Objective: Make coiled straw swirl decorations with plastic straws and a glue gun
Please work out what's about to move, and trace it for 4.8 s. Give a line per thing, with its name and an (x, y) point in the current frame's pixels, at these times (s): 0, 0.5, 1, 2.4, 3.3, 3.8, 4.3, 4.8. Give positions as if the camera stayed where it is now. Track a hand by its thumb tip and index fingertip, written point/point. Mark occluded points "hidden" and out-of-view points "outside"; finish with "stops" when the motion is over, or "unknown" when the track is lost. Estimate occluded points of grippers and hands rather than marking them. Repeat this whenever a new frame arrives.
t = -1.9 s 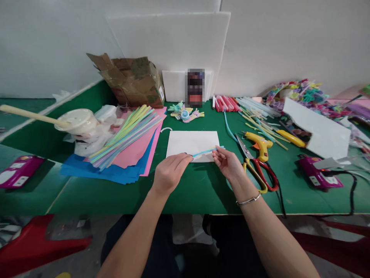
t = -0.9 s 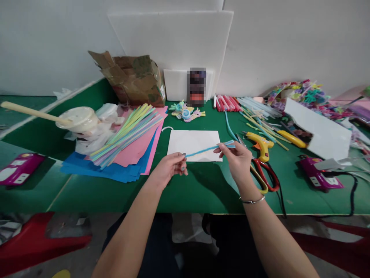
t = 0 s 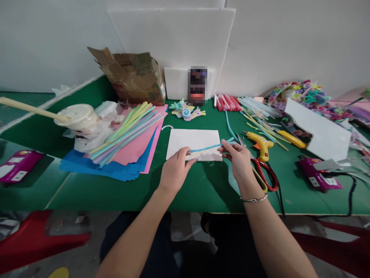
light blue plastic straw: (209, 148) (209, 151) (210, 151) (216, 151) stops
left hand: (195, 161)/(192, 154) (191, 161)/(196, 161) (194, 162)/(198, 161) (199, 163)/(199, 154) (194, 158)/(195, 163) (195, 162)/(192, 167) (201, 163)/(200, 154) (196, 160)/(198, 162)
right hand: (221, 140)/(223, 147) (220, 141)/(222, 148) (222, 140)/(223, 147) (229, 138)/(232, 147) (232, 137)/(231, 139) (231, 138)/(232, 143) (233, 137)/(233, 144) (230, 138)/(231, 144)

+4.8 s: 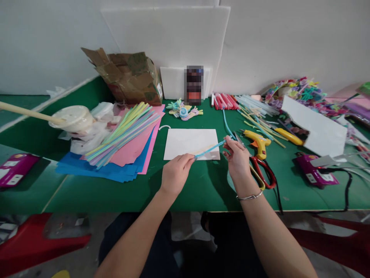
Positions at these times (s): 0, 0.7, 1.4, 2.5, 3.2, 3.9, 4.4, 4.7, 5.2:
light blue plastic straw: (212, 148) (211, 149) (212, 148) (205, 148) (207, 152) (199, 146) (199, 145) (210, 152) (212, 151)
left hand: (193, 159)/(196, 161) (191, 159)/(188, 164) (198, 161)/(197, 152) (185, 154)/(186, 161) (187, 158)/(184, 161) (179, 146)/(177, 157) (181, 147)/(181, 151) (191, 152)/(188, 153) (187, 149)/(189, 149)
right hand: (227, 136)/(228, 142) (228, 136)/(229, 141) (226, 137)/(227, 143) (223, 138)/(223, 142) (227, 142)/(230, 150) (216, 143)/(218, 145) (215, 141)/(215, 142) (199, 149)/(197, 150) (202, 148)/(200, 149)

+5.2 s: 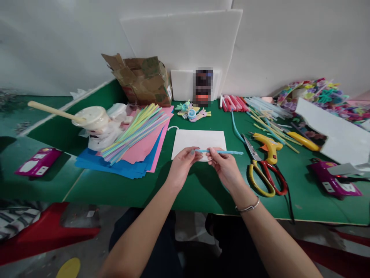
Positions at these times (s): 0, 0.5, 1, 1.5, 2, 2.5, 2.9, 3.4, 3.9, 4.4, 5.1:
light blue plastic straw: (220, 152) (229, 151) (238, 148) (243, 146) (219, 152) (217, 152) (218, 154) (213, 153) (219, 148) (217, 149) (216, 152)
left hand: (195, 149)/(196, 150) (192, 158)/(194, 158) (186, 153)/(186, 147) (187, 156)/(184, 146) (199, 153)/(201, 152) (200, 157)/(199, 161) (201, 163)/(198, 165) (200, 167)/(200, 168) (200, 156)/(200, 156) stops
right hand: (211, 149)/(208, 150) (218, 145)/(218, 146) (225, 142)/(225, 144) (231, 140)/(229, 142) (209, 150)/(206, 151) (206, 154)/(204, 158) (204, 161)/(204, 165) (203, 160)/(202, 164) (213, 149)/(210, 154) (209, 152)/(208, 158) (208, 155)/(208, 160)

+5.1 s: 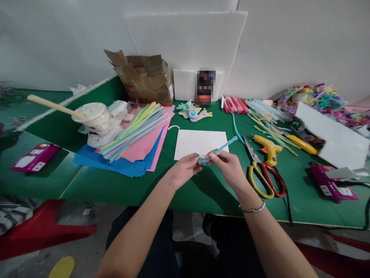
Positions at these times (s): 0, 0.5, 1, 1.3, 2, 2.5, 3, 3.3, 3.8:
light blue plastic straw: (217, 152) (212, 152) (212, 152) (210, 153) (208, 154) (208, 157) (201, 162) (206, 157) (204, 160)
left hand: (202, 157)/(203, 158) (198, 152)/(198, 154) (201, 155)/(200, 157) (202, 158)/(198, 162) (200, 154)/(197, 157) (203, 158)/(200, 161) (202, 163)/(199, 166) (201, 159)/(200, 162) (201, 165)/(199, 167)
right hand: (209, 155)/(209, 161) (207, 152)/(204, 156) (209, 152)/(205, 155) (206, 156)/(206, 166) (208, 153)/(201, 153) (207, 155)/(206, 164) (201, 161)/(199, 167) (207, 156)/(205, 161) (205, 159)/(201, 163)

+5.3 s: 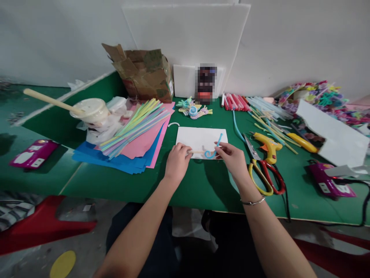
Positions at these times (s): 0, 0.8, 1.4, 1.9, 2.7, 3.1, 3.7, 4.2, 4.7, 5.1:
light blue plastic straw: (214, 151) (205, 147) stops
pale peach plastic straw: (201, 154) (209, 142) (216, 144) (203, 149) (208, 144) (220, 147) (223, 148) (225, 153) (227, 153) (227, 149)
left hand: (190, 154)/(192, 153) (192, 151)/(193, 151) (200, 153)/(201, 154) (193, 145)/(196, 143) (192, 144)/(196, 145) (197, 152)/(200, 150) (198, 155)/(202, 155) (201, 161)/(199, 163) (201, 158)/(198, 163) (203, 152)/(201, 151)
right hand: (215, 147)/(214, 144) (206, 150)/(202, 149) (208, 148)/(206, 151) (200, 161)/(197, 166) (221, 143)/(216, 142) (215, 144)/(210, 149) (208, 149)/(205, 152) (205, 155)/(204, 158) (206, 154)/(205, 157) (209, 149)/(205, 151)

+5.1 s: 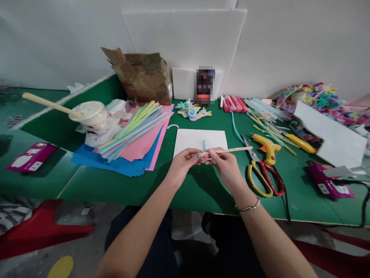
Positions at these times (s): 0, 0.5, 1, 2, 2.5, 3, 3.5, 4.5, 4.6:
pale peach plastic straw: (226, 151) (215, 151) (215, 150) (205, 153) (209, 150) (211, 150) (211, 150) (200, 169) (202, 170)
left hand: (202, 154)/(201, 153) (202, 156)/(200, 157) (200, 152)/(199, 160) (202, 164)/(198, 169) (201, 160)/(202, 162) (205, 160)/(201, 157) (205, 165)/(203, 156) (191, 155)/(197, 152) (191, 155)/(196, 151)
right hand: (208, 151)/(205, 153) (206, 153)/(203, 160) (206, 154)/(204, 158) (200, 159)/(199, 160) (205, 154)/(202, 157) (208, 151)/(205, 156) (208, 153)/(205, 159) (200, 164)/(190, 162) (200, 163)/(190, 161)

